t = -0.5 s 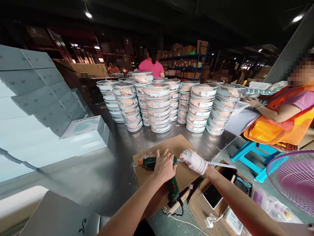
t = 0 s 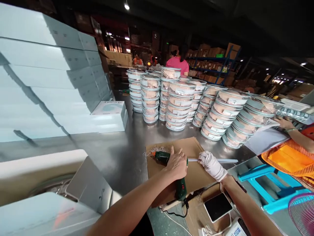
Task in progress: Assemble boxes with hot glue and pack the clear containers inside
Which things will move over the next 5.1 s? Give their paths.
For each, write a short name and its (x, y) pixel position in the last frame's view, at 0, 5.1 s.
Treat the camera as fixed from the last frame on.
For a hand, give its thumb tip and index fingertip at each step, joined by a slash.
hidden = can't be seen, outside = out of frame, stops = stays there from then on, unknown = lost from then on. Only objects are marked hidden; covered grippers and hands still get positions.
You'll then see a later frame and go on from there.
light blue cardboard box: (54, 197) (31, 174)
left hand: (187, 167)/(186, 159) (57, 194)/(58, 171)

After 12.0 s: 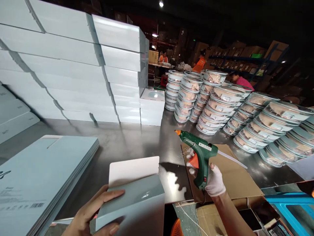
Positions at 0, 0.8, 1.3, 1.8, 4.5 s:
green hot glue gun: (201, 152) hidden hidden (195, 163) (193, 171)
light blue cardboard box: hidden (127, 197) (128, 206) (128, 214) (143, 173)

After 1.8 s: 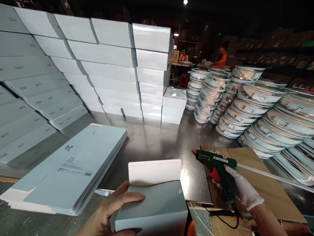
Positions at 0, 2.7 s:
green hot glue gun: (219, 167) (219, 175)
light blue cardboard box: (153, 200) (167, 167)
left hand: (131, 229)/(135, 197) (141, 187)/(147, 146)

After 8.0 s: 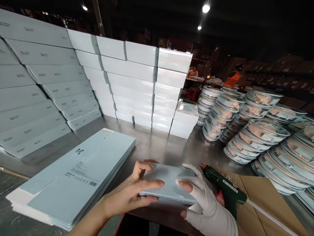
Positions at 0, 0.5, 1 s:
light blue cardboard box: (167, 184) (157, 181) (204, 108)
left hand: (154, 196)/(161, 187) (145, 174)/(148, 166) (104, 145)/(102, 137)
right hand: (186, 204)/(179, 183) (201, 197)/(209, 166) (205, 129)/(217, 115)

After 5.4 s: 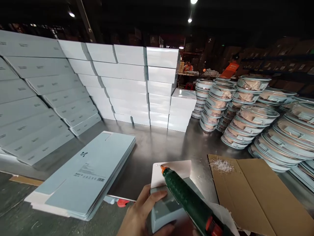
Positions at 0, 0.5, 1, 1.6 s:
green hot glue gun: hidden (243, 197) (230, 175) (230, 175)
long translucent glue stick: hidden outside (295, 206) (295, 206)
light blue cardboard box: (171, 197) (168, 198) (171, 207) (172, 214)
left hand: (162, 221)/(166, 194) (156, 217)/(156, 190) (154, 229)/(157, 198) (160, 221)/(167, 209)

